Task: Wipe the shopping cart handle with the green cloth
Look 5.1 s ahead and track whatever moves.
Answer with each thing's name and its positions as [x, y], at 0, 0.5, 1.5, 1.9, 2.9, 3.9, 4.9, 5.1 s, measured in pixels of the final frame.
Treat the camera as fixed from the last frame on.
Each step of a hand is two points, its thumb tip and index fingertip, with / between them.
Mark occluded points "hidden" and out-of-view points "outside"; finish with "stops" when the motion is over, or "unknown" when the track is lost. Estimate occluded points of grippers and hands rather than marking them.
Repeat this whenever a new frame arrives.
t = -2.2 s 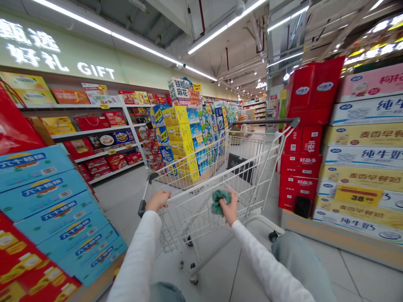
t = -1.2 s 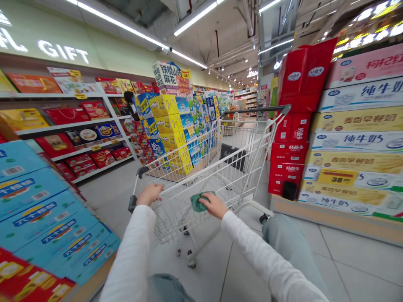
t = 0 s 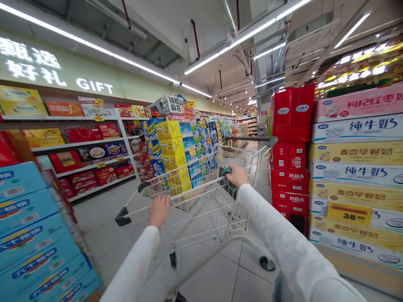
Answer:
white wire shopping cart: [195, 201] [199, 198] [204, 197] [199, 207] [188, 205] [185, 217] [189, 214] [184, 213]
green cloth: [227, 174] [205, 188] [266, 261] [287, 186] [248, 193] [204, 183] [202, 198] [198, 195]
left hand: [168, 198]/[168, 199] [167, 195]/[166, 192] [228, 248]/[232, 250] [127, 206]/[126, 186] [66, 167]/[78, 169] [140, 205]/[122, 204] [161, 188]/[148, 197] unknown
right hand: [229, 174]/[229, 173] [209, 196]/[206, 189] [267, 254]/[258, 246] [288, 178]/[283, 158] [244, 190]/[228, 167] [205, 189]/[204, 177] [196, 191]/[201, 190] [195, 190]/[200, 190]

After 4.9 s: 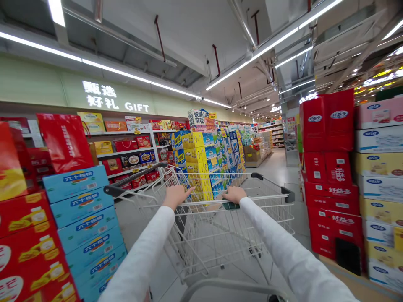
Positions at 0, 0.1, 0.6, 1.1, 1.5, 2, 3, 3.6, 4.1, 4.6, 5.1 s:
white wire shopping cart: [217, 216] [212, 215] [213, 216] [214, 217] [215, 217] [217, 218] [218, 220] [219, 210] [220, 206] [216, 208] [215, 203]
green cloth: [229, 203] [225, 199] [259, 193] [258, 195] [255, 198] [259, 195] [214, 202] [216, 199] [218, 196] [214, 195] [209, 195]
right hand: [223, 195]/[228, 196] [222, 195]/[226, 195] [255, 190]/[258, 193] [257, 191]/[256, 193] [253, 193]/[256, 196] [255, 191]/[258, 196] [213, 198]/[215, 200] [213, 194]/[217, 198] [214, 189]/[218, 191] [212, 188]/[216, 191] [204, 188]/[209, 191]

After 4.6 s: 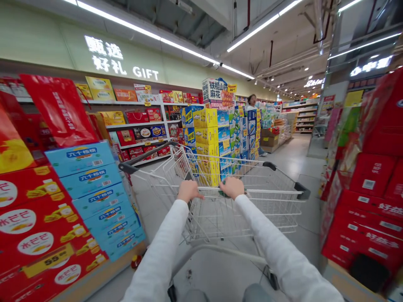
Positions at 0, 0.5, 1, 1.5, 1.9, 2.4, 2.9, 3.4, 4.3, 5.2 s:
white wire shopping cart: [224, 203] [224, 198] [214, 194] [209, 192] [211, 188] [209, 193] [210, 195] stops
green cloth: [224, 188] [217, 187] [210, 181] [211, 180] [214, 177] [274, 177] [247, 182] [262, 191] hidden [230, 201]
left hand: [206, 196]/[194, 193] [206, 195]/[194, 188] [205, 192]/[195, 185] [205, 188]/[195, 183] [206, 185]/[195, 183] [202, 189]/[194, 186] [203, 191]/[195, 188] [203, 192]/[194, 189] [208, 184]/[197, 186] [209, 185]/[198, 188]
right hand: [221, 180]/[226, 183] [213, 179]/[218, 183] [209, 178]/[213, 180] [209, 176]/[212, 178] [214, 174]/[216, 176] [273, 174]/[274, 176] [247, 181]/[248, 181] [262, 188]/[265, 185] unknown

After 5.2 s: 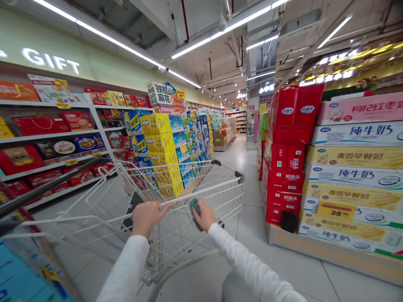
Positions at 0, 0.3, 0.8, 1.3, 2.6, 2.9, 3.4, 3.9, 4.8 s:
green cloth: [195, 211] [179, 207] [243, 196] [227, 197] [192, 214] [135, 236] [159, 228] [164, 224] [173, 234]
left hand: [170, 203]/[157, 210] [169, 203]/[156, 210] [168, 204]/[154, 211] [168, 204]/[154, 210] [128, 207]/[120, 217] [130, 207]/[122, 218] [130, 207]/[122, 217] [129, 208]/[121, 219] [128, 211]/[121, 222]
right hand: [193, 209]/[193, 208] [179, 213]/[180, 209] [243, 190]/[246, 189] [229, 190]/[229, 188] [193, 206]/[195, 203] [141, 238]/[138, 232] [165, 240]/[156, 235] [166, 234]/[160, 226] [174, 238]/[170, 231]

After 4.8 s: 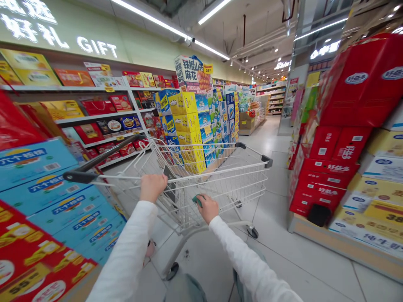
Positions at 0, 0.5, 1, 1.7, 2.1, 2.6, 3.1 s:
green cloth: [197, 200] [199, 204] [199, 203] [209, 188] [212, 194] [207, 189] [216, 188]
left hand: [164, 175]/[159, 183] [165, 176]/[159, 183] [207, 176]/[193, 155] [195, 179]/[180, 183] stops
right hand: [198, 203]/[194, 197] [200, 207]/[197, 203] [201, 205]/[199, 203] [210, 194]/[206, 188] [212, 199]/[209, 193] [209, 196]/[204, 189] [217, 196]/[213, 190]

